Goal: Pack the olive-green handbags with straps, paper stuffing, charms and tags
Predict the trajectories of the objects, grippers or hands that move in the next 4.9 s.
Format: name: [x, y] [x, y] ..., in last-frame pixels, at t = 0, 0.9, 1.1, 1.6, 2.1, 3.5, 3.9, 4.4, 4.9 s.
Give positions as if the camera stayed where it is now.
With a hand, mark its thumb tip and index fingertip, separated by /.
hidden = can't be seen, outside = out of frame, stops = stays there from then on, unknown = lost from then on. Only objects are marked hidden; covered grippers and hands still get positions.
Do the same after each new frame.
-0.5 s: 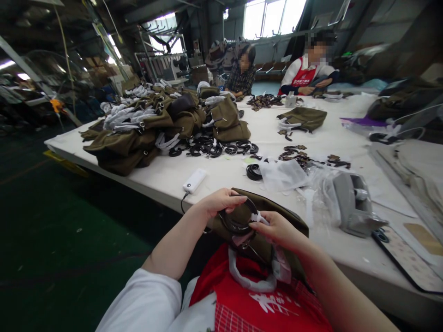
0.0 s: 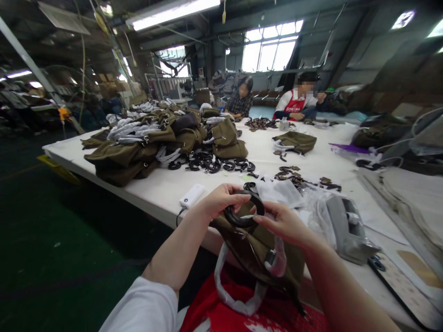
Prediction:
olive-green handbag with wrapped handles: [262, 251] [261, 238] [262, 239] [265, 245] [261, 250] stops
coiled black strap: [244, 209] [272, 194] [278, 191] [277, 198] [266, 199] [254, 195] [254, 198] stops
left hand: [253, 196]/[246, 201] [258, 234]/[252, 238] [255, 238]/[249, 243] [242, 210]/[237, 201] [265, 199]/[257, 198] [250, 190]/[254, 199] [249, 187]/[249, 195] stops

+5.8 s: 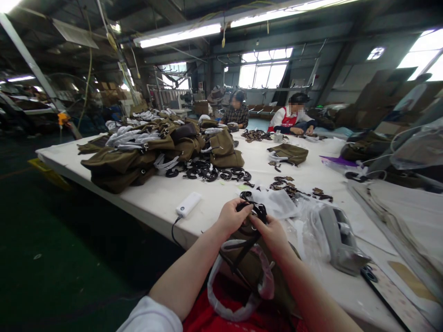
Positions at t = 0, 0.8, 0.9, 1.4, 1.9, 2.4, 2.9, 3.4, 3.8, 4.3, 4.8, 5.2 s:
coiled black strap: [252, 213] [254, 217] [256, 217] [258, 219] [264, 215] [266, 216] [263, 215] [259, 217] [246, 206] [254, 214] [256, 213] [259, 214]
left hand: [253, 205]/[250, 207] [261, 235]/[256, 216] [262, 236]/[255, 216] [261, 231]/[256, 220] [272, 233]/[259, 223] [271, 230]/[262, 220] [264, 217]/[260, 220] [264, 217]/[254, 224] [250, 207]/[243, 215] [255, 218]/[251, 222] [257, 218]/[254, 216] [258, 218]/[257, 218]
right hand: [249, 216]/[249, 220] [254, 214]/[251, 215] [254, 214]/[252, 215] [258, 216]/[259, 222] [265, 211]/[265, 218] [267, 213]/[263, 218] [270, 212]/[264, 221] [269, 212]/[266, 216] [268, 221]/[272, 222] [270, 219]/[268, 219] [272, 217]/[270, 212] [262, 221]/[261, 221]

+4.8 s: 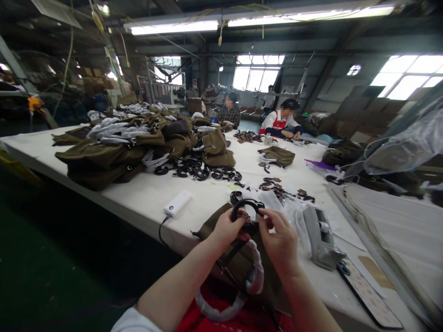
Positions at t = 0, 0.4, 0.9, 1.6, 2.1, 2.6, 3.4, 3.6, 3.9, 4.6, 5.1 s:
olive-green handbag with wrapped handles: [239, 258] [239, 258] [239, 258] [239, 258] [239, 258] [239, 258] [246, 258] [246, 257] [247, 257] [247, 249] [247, 259]
coiled black strap: [247, 213] [250, 214] [249, 210] [240, 201] [238, 203] [244, 206] [237, 209] [234, 214] [233, 223] [226, 214] [223, 214]
left hand: [249, 218]/[245, 216] [249, 218]/[248, 218] [248, 217]/[247, 213] [241, 208]/[240, 208] [240, 210]/[238, 209] [246, 218]/[245, 213] [241, 229]/[242, 220] [237, 235]/[238, 229] [232, 240]/[230, 238] [227, 214]/[227, 222] [224, 217]/[222, 225]
right hand: [263, 217]/[261, 212] [253, 221]/[251, 221] [255, 214]/[251, 217] [249, 211]/[248, 226] [246, 209]/[244, 218] [248, 205]/[246, 211] [240, 208]/[240, 220] [238, 211]/[241, 224] [236, 217]/[242, 231] [232, 254]/[222, 244] [242, 219]/[241, 217]

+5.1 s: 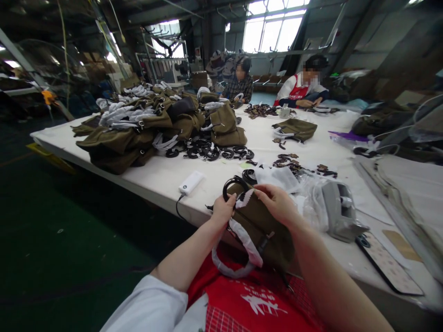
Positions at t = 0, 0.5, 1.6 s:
olive-green handbag with wrapped handles: [260, 231] [263, 220] [278, 204]
coiled black strap: [235, 190] [220, 183] [221, 186]
left hand: [236, 193]/[234, 200] [225, 185]/[225, 194] [261, 201]/[265, 183]
right hand: [255, 194]/[253, 192] [257, 235]/[255, 244] [291, 168]/[291, 174]

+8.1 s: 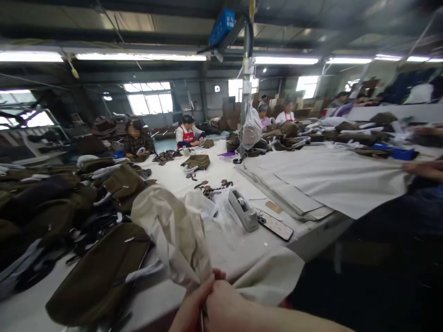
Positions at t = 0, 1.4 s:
smartphone in patterned case: [274, 224] [280, 216]
sheet of off-white stuffing paper: [197, 258] [192, 267]
left hand: [212, 278]/[220, 274] [186, 268]/[188, 275]
right hand: [204, 321]/[196, 298] [281, 210]/[273, 213]

